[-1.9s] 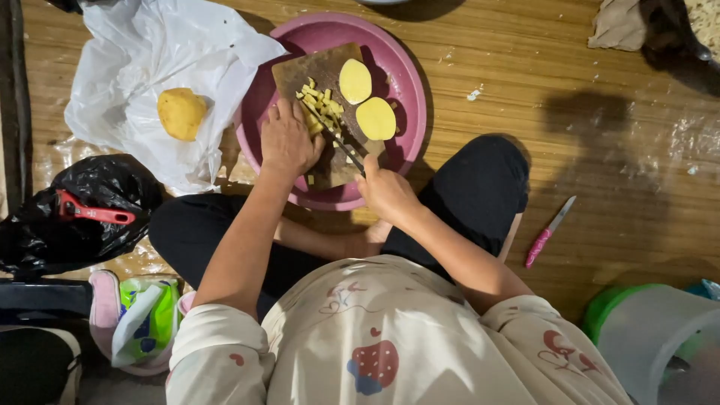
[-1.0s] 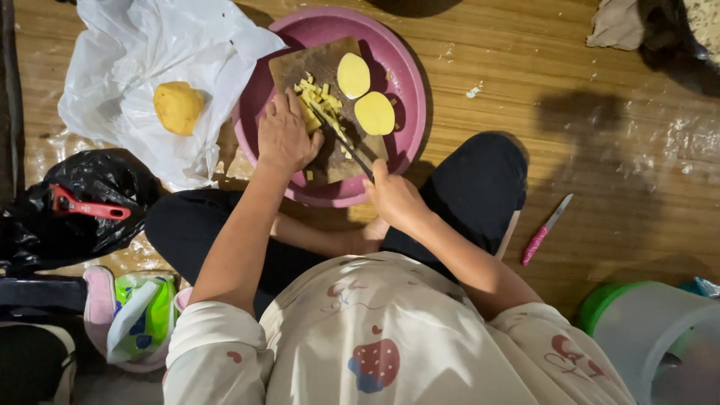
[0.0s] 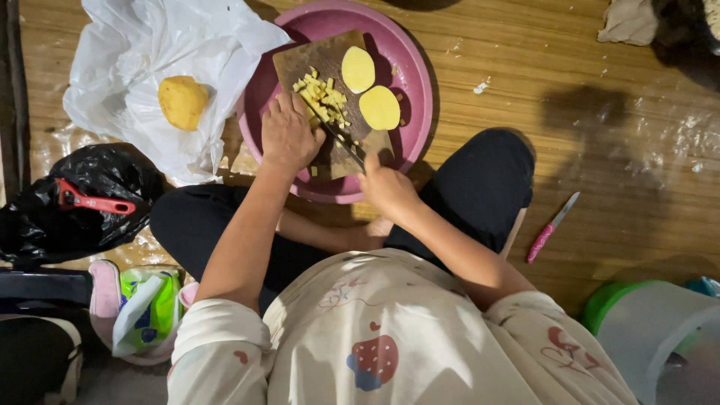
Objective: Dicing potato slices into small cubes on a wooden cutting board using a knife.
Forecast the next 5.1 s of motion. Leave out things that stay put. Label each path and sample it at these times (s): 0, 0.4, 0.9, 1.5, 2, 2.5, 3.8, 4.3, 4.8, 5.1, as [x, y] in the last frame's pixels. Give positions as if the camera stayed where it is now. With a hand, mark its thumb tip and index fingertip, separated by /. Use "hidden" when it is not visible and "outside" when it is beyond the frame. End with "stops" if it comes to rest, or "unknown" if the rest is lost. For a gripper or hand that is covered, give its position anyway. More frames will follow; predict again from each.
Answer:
large black knife: [343, 139] [343, 146] [337, 139] [355, 156] [357, 153] [347, 151] [349, 157] [343, 157] [350, 167] [346, 170]
left hand: [320, 133]/[290, 96] [325, 138]/[285, 89] [320, 137]/[288, 96] [323, 136]/[292, 99] [339, 149]/[298, 108] [330, 146]/[301, 115] [315, 143]/[298, 116] [313, 143]/[296, 117] [322, 149]/[294, 118] [311, 143]/[296, 120]
right hand: [355, 180]/[369, 162] [351, 180]/[368, 172] [348, 172]/[361, 162] [377, 195]/[387, 183] [375, 192]/[388, 184] [366, 190]/[379, 178] [363, 192]/[378, 184] [351, 185]/[365, 177] [365, 200]/[379, 189] [355, 198]/[370, 190]

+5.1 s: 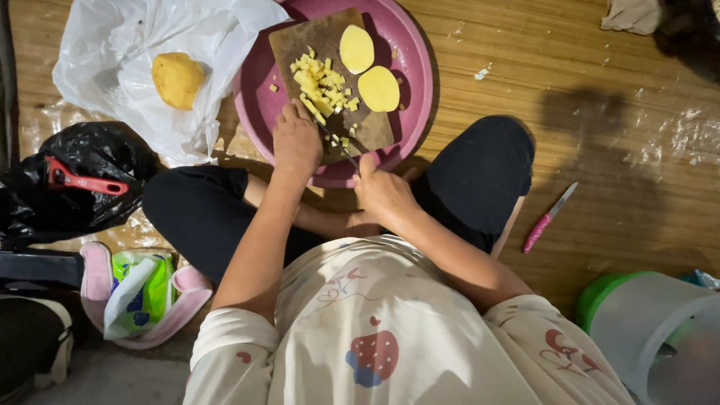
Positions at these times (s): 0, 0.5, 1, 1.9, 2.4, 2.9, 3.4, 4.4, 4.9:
left hand: [308, 126]/[293, 102] [305, 126]/[298, 113] [314, 133]/[292, 105] [317, 145]/[301, 122] [314, 133]/[301, 124] [304, 129]/[301, 121] [310, 132]/[303, 121] [300, 133]/[300, 133] [302, 135]/[303, 135]
right hand: [353, 180]/[368, 173] [347, 178]/[363, 169] [359, 192]/[373, 183] [353, 178]/[365, 171] [371, 196]/[380, 187] [357, 184]/[368, 178] [374, 185]/[385, 178] [365, 188]/[377, 180] [371, 192]/[383, 183]

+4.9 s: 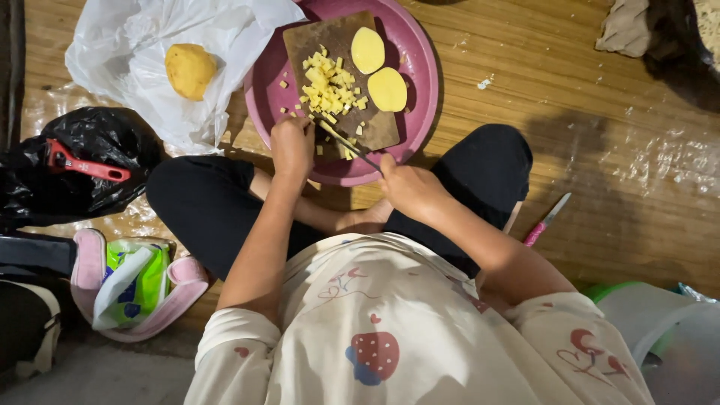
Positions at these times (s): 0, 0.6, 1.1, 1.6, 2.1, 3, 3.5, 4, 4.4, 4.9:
large black knife: [357, 153] [386, 164] [380, 151] [377, 133] [354, 140] outside outside outside outside outside
wooden cutting board: [340, 87] [340, 87] [342, 89] [324, 105] [309, 110] outside outside outside outside outside
diced potato pieces: [330, 87] [331, 88] [331, 91] [312, 105] [297, 110] outside outside outside stops
oval potato slice: [367, 51] [367, 51] [367, 51] [355, 71] [339, 74] [378, 57] stops
oval potato slice: [387, 90] [387, 90] [387, 90] [370, 114] [358, 115] [376, 112] stops
left hand: [310, 130]/[310, 130] [327, 136]/[340, 120] [314, 118]/[313, 116] [291, 128]/[291, 125] [278, 133]/[279, 132] outside outside outside outside outside
right hand: [378, 185]/[389, 177] [413, 200]/[424, 190] [389, 187]/[400, 174] [382, 166]/[392, 154] [361, 171]/[369, 158] [457, 21]/[460, 31] outside outside outside outside

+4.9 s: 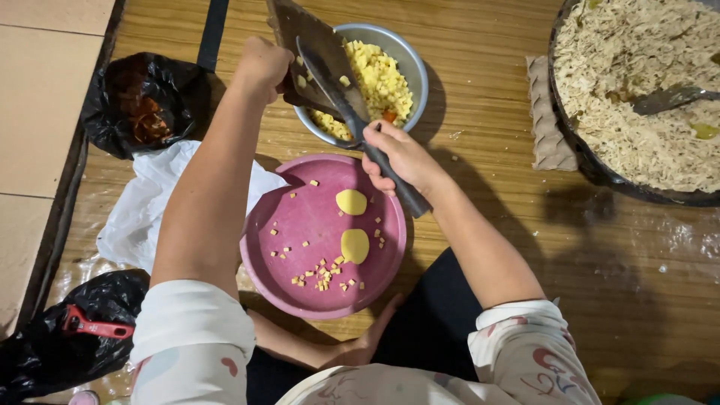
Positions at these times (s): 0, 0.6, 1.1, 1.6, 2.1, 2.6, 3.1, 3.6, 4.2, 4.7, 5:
large black knife: [349, 116] [364, 124] [387, 104] [381, 113] [378, 125] [363, 241] [470, 203] [498, 195] stops
wooden cutting board: [315, 61] [313, 61] [301, 74] [287, 102] [275, 264] [305, 236] stops
left hand: [289, 56]/[286, 60] [282, 60]/[270, 61] [261, 78]/[239, 80] [243, 115]/[225, 127] [248, 284]/[243, 274] [279, 268]/[277, 262] [415, 200]/[414, 203] [415, 180]/[415, 174] [406, 120]/[421, 114] [411, 185]/[413, 187] [453, 158]/[457, 151]
right hand: [363, 131]/[372, 145] [372, 136]/[376, 147] [391, 118]/[396, 119] [382, 125]/[387, 128] [376, 156]/[388, 147] [364, 271]/[373, 259] [453, 233]/[457, 232] [479, 219]/[484, 219] stops

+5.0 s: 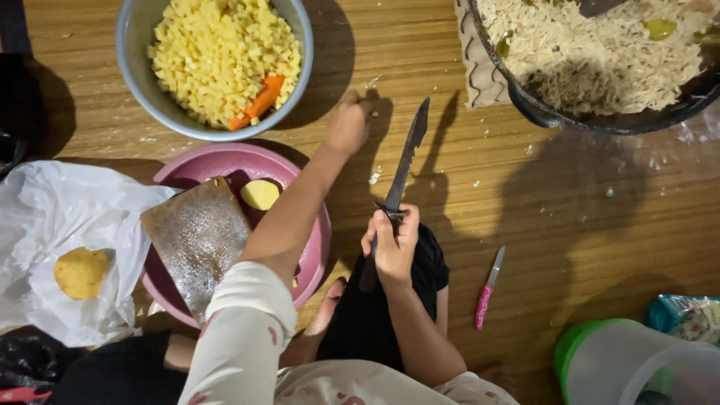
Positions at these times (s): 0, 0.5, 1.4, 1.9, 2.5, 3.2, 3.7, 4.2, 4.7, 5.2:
large black knife: [399, 180] [396, 181] [365, 210] [353, 213] [353, 217] [343, 225] [285, 291] [283, 296] [287, 282] [249, 290]
oval potato slice: [260, 195] [260, 195] [228, 228] [208, 249] [202, 266] [200, 261] [203, 258] [232, 264] [237, 256] [189, 270]
oval potato slice: [270, 246] [270, 246] [270, 246] [270, 246] [270, 246] [270, 246] [270, 246] [270, 246] [241, 247] [209, 249]
left hand: [368, 119]/[373, 108] [377, 123]/[378, 115] [259, 206]/[257, 195] [197, 256]/[186, 245] [283, 252]/[281, 241] [211, 274]/[178, 261] [219, 273]/[190, 253] [240, 279]/[225, 264] [253, 273]/[226, 245] [209, 293]/[150, 262]
right hand: [383, 212]/[387, 210] [380, 211]/[384, 209] [353, 240]/[360, 239] [344, 239]/[351, 235] [345, 244]/[351, 240] [336, 255]/[342, 251] [292, 318]/[297, 312] [290, 322]/[296, 313] [296, 311]/[305, 299] [259, 322]/[267, 303]

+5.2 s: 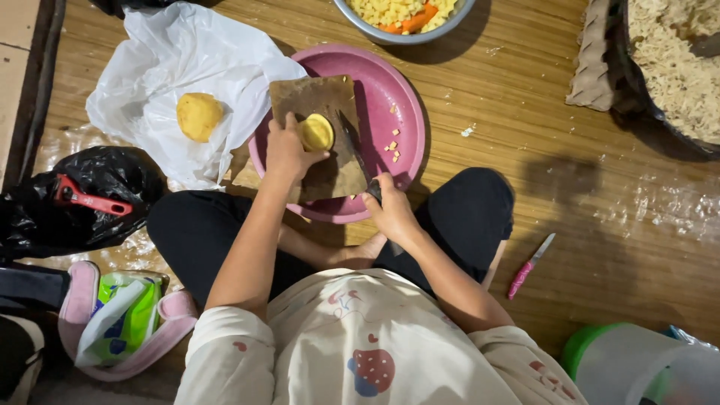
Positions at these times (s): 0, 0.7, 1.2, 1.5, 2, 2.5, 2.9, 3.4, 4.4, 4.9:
large black knife: [362, 166] [352, 160] [353, 157] [353, 153] [351, 151] [349, 145] [352, 161] [347, 159] [351, 165] [344, 159]
left hand: [327, 158]/[288, 113] [331, 152]/[299, 113] [332, 146]/[314, 106] [329, 148]/[312, 108] [331, 148]/[310, 108] [330, 148]/[311, 109] [329, 150]/[311, 109] [329, 149]/[308, 110] [329, 154]/[309, 109] [324, 156]/[304, 113]
right hand: [363, 196]/[371, 185] [352, 196]/[358, 183] [357, 192]/[364, 182] [357, 187]/[366, 181] [352, 185]/[365, 183] [348, 174]/[362, 170] [357, 198]/[368, 194] [350, 192]/[360, 192] [356, 195]/[365, 187] [345, 189]/[355, 190]

